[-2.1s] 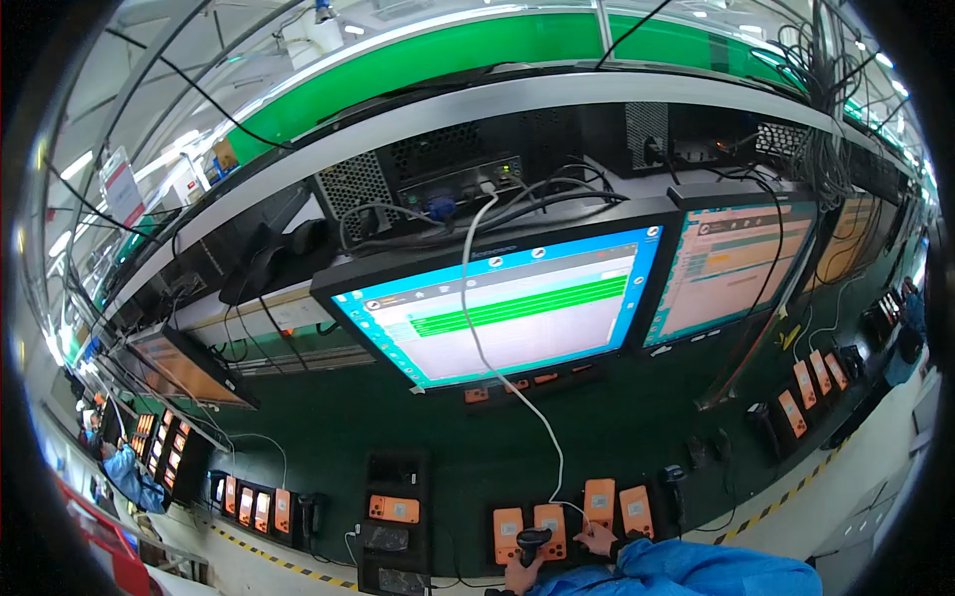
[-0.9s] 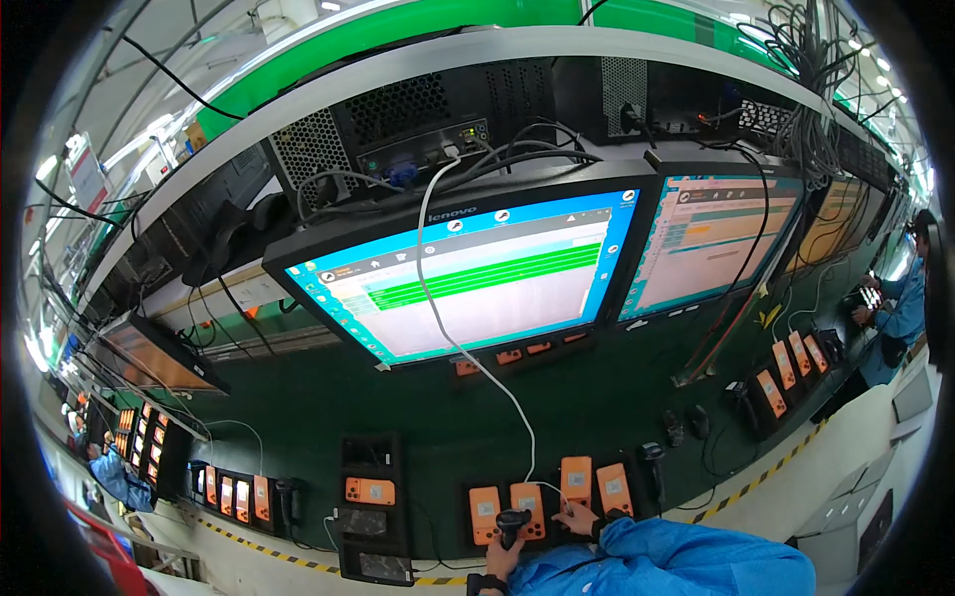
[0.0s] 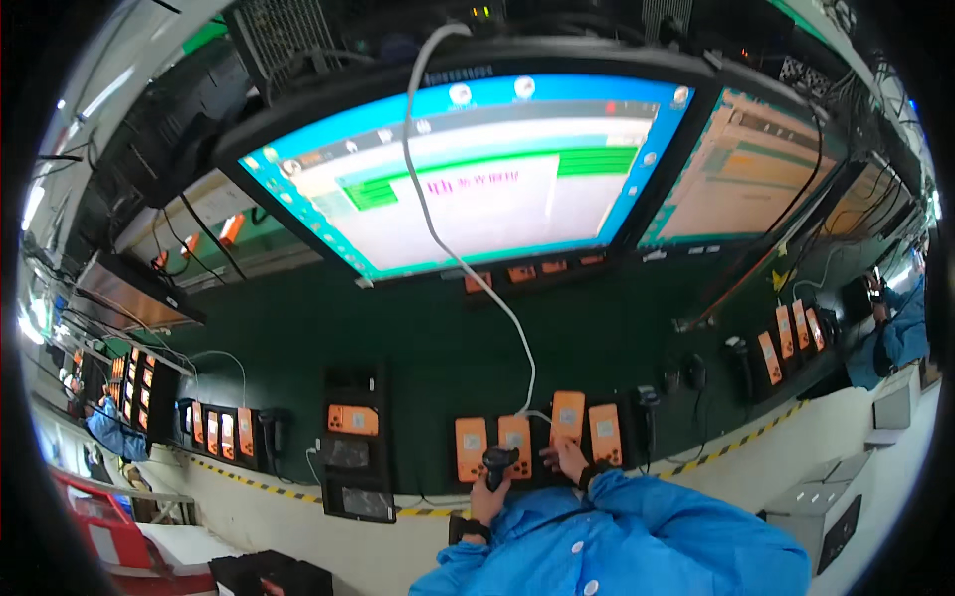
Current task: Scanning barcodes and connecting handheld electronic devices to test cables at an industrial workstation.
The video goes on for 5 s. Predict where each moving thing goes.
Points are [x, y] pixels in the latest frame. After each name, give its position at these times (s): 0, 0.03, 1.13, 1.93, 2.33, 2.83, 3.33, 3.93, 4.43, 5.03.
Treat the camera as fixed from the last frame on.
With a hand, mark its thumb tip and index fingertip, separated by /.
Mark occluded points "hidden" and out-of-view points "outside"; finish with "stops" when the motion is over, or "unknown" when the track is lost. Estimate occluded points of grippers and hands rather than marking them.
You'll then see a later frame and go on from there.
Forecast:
black barcode scanner: [497, 466] [497, 466] [417, 429] stops
white test cable: [464, 265] [463, 266] [475, 251] [442, 230] [453, 241] [474, 230] [506, 285] stops
orange smartphone: [515, 444] [515, 444] [512, 448] [514, 456] [519, 462] [519, 451] [518, 424] stops
left hand: [508, 480]/[494, 477] [507, 480]/[494, 478] [429, 443]/[414, 435] [517, 451]/[516, 444] [518, 453]/[516, 450] [475, 473]/[468, 467] [467, 563]/[468, 558] [449, 569]/[446, 564] [402, 595]/[408, 593] [303, 561]/[309, 559]
right hand: [554, 439]/[546, 447] [556, 439]/[547, 447] [504, 437]/[521, 431] [523, 439]/[520, 435] [525, 449]/[524, 445] [523, 430]/[524, 424] [503, 460]/[506, 448] [433, 535]/[435, 527] [362, 546]/[363, 539] [262, 519]/[265, 515]

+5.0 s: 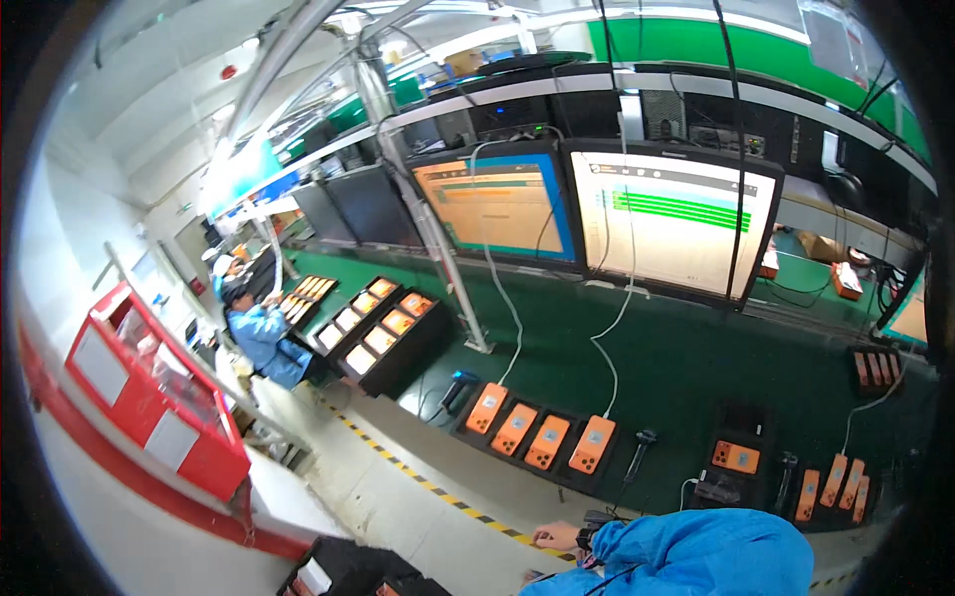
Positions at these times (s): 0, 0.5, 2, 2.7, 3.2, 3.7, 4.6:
black barcode scanner: [640, 451] [640, 451] [640, 451] [619, 442] [570, 443] [563, 441] [619, 446]
white test cable: [628, 294] [628, 294] [622, 313] [655, 305] stops
left hand: outside/[512, 595] [472, 526]/[476, 527] [447, 486]/[449, 485] [487, 441]/[489, 437] [521, 466]/[532, 451] [523, 463]/[530, 452] [537, 448]/[539, 440]
right hand: [538, 546]/[535, 541] [579, 472]/[583, 471] [602, 430]/[606, 433] [612, 443]/[624, 449] [559, 448]/[570, 449] [555, 447]/[558, 449] [609, 447]/[619, 453]

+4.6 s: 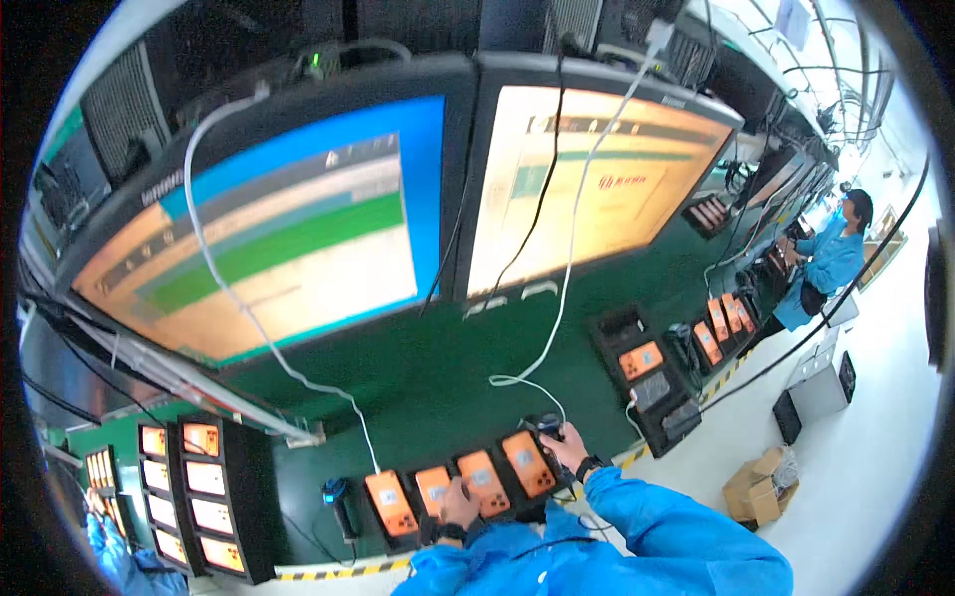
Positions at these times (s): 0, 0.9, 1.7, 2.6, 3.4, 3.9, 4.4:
blue and black barcode scanner: [339, 505] [339, 505] [339, 505] [339, 505] [339, 505] [345, 505] [427, 518]
white test cable: [563, 301] [525, 297] [512, 340] [514, 318] stops
white test cable: [266, 338] [266, 338] [266, 338] [266, 338] [316, 348] [354, 358] [318, 353]
left hand: [474, 493]/[466, 484] [501, 473]/[470, 465] [494, 490]/[492, 479] [403, 499]/[391, 490] [405, 507]/[395, 497] [361, 515]/[357, 520] [441, 530]/[431, 530]
right hand: [541, 439]/[551, 435] [520, 441]/[513, 447] [500, 477]/[498, 473] [450, 467]/[449, 452] [449, 446]/[447, 459] [458, 471]/[460, 471] [442, 466]/[441, 474]

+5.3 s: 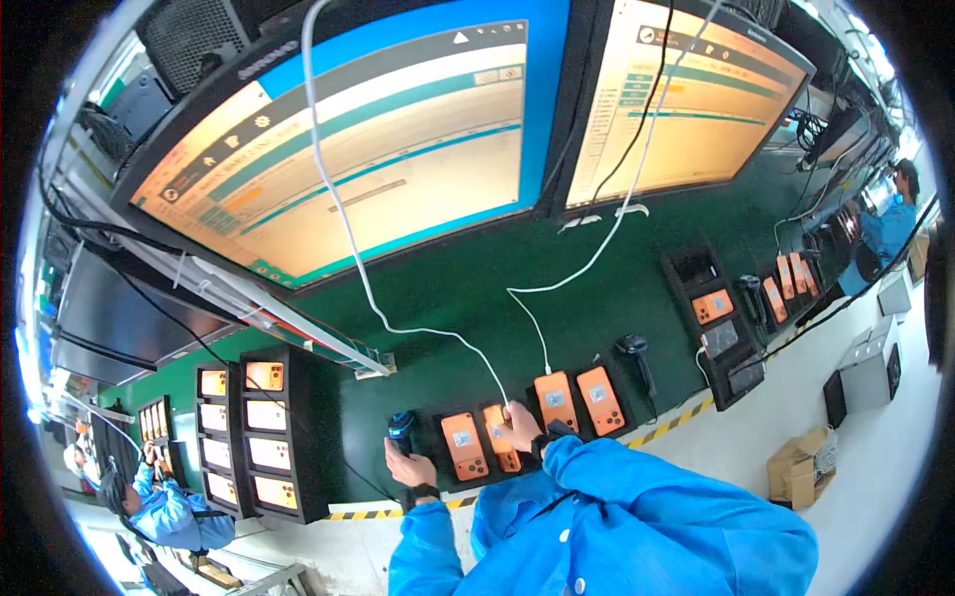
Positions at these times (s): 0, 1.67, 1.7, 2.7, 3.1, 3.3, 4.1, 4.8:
white test cable: [369, 291] [421, 276] stops
black foam tray of orange phones: [530, 425] [541, 422] [541, 419] [531, 365] stops
orange smartphone: [555, 402] [555, 400] [553, 401] [552, 354] stops
orange smartphone: [501, 437] [505, 436] [505, 431] [501, 365] stops
left hand: [413, 457]/[390, 439] [495, 430]/[489, 420] [492, 425]/[486, 415] [454, 457]/[432, 449] [502, 541]/[494, 538] [508, 550]/[503, 547] [385, 547]/[387, 541] [318, 507]/[319, 505]
right hand: [498, 426]/[509, 417] [534, 417]/[533, 407] [549, 408]/[550, 400] [608, 389]/[614, 384] [585, 422]/[587, 421] [574, 419]/[574, 417] [439, 495]/[439, 493] [355, 480]/[357, 480]

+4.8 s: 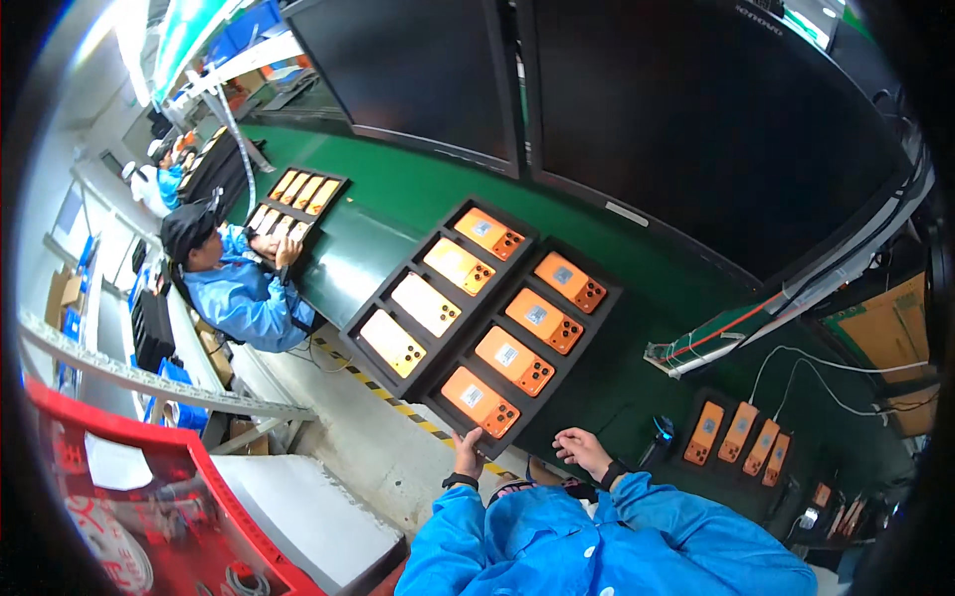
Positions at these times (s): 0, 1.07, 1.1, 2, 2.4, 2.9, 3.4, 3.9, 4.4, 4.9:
black foam tray of orange phones: [528, 341] [490, 451] [490, 451] [530, 550] outside outside outside outside [812, 589] [823, 572]
left hand: [479, 431]/[465, 423] [444, 534]/[454, 519] [445, 533]/[455, 519] [410, 520]/[422, 514] [528, 552]/[543, 535] [680, 577]/[691, 565] [776, 579]/[782, 571] [789, 582]/[793, 569] stops
right hand: [562, 440]/[558, 439] [566, 394]/[565, 371] [566, 395]/[562, 370] [631, 578]/[646, 547] outside outside outside unknown

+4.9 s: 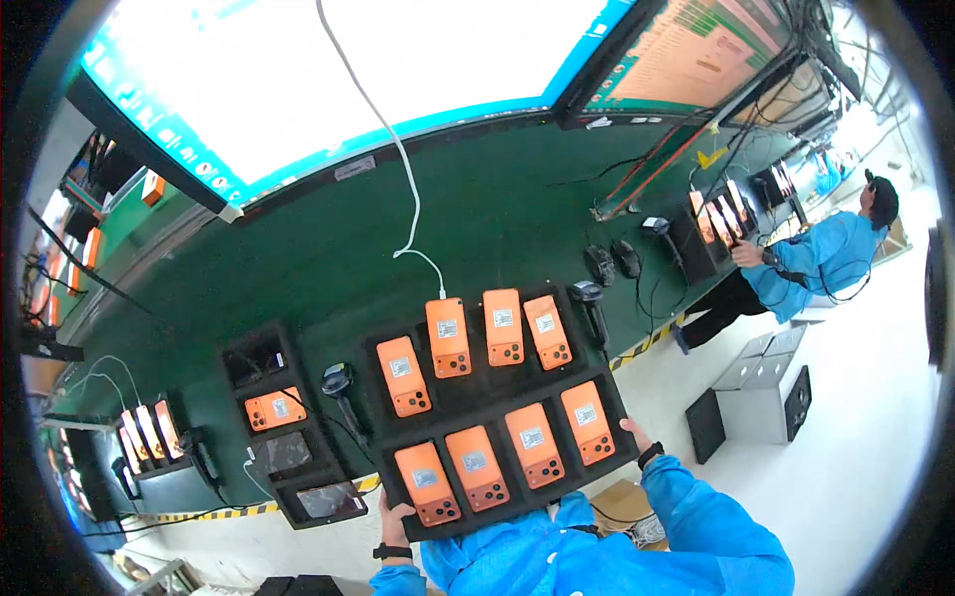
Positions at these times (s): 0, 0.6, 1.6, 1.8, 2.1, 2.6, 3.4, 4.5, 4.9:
black barcode scanner: [591, 308] [591, 308] [591, 308] [591, 308] [591, 308] [591, 308] [591, 308] [614, 371] [625, 350]
white test cable: [395, 140] [395, 140] [479, 216] [498, 196] [493, 190] [461, 225] [341, 257] [320, 231] [320, 221]
orange smartphone: [448, 337] [448, 337] [440, 299] [441, 291] [447, 305] [446, 322] hidden [427, 204] [427, 204]
orange smartphone: [503, 326] [503, 326] [489, 285] [491, 284] [496, 295] [494, 301] hidden [468, 189] [468, 189]
black foam tray of orange phones: [477, 350] [477, 350] [477, 350] [477, 350] [477, 350] [467, 310] [448, 200] stops
black foam tray of orange phones: [506, 456] [492, 400] [501, 399] stops
left hand: [411, 511]/[395, 485] [393, 453]/[387, 434] [434, 260]/[424, 262] [434, 255]/[426, 262] [443, 274]/[433, 276] [394, 315]/[374, 321] [380, 321]/[388, 322] [488, 398]/[510, 409] [474, 429]/[494, 439]
right hand: [619, 420]/[606, 410] [599, 361]/[588, 353] [485, 254]/[494, 237] [475, 242]/[486, 243] [478, 249]/[483, 242] [541, 255]/[555, 252] [586, 254]/[586, 243] [624, 339]/[605, 362] [636, 318]/[618, 337]

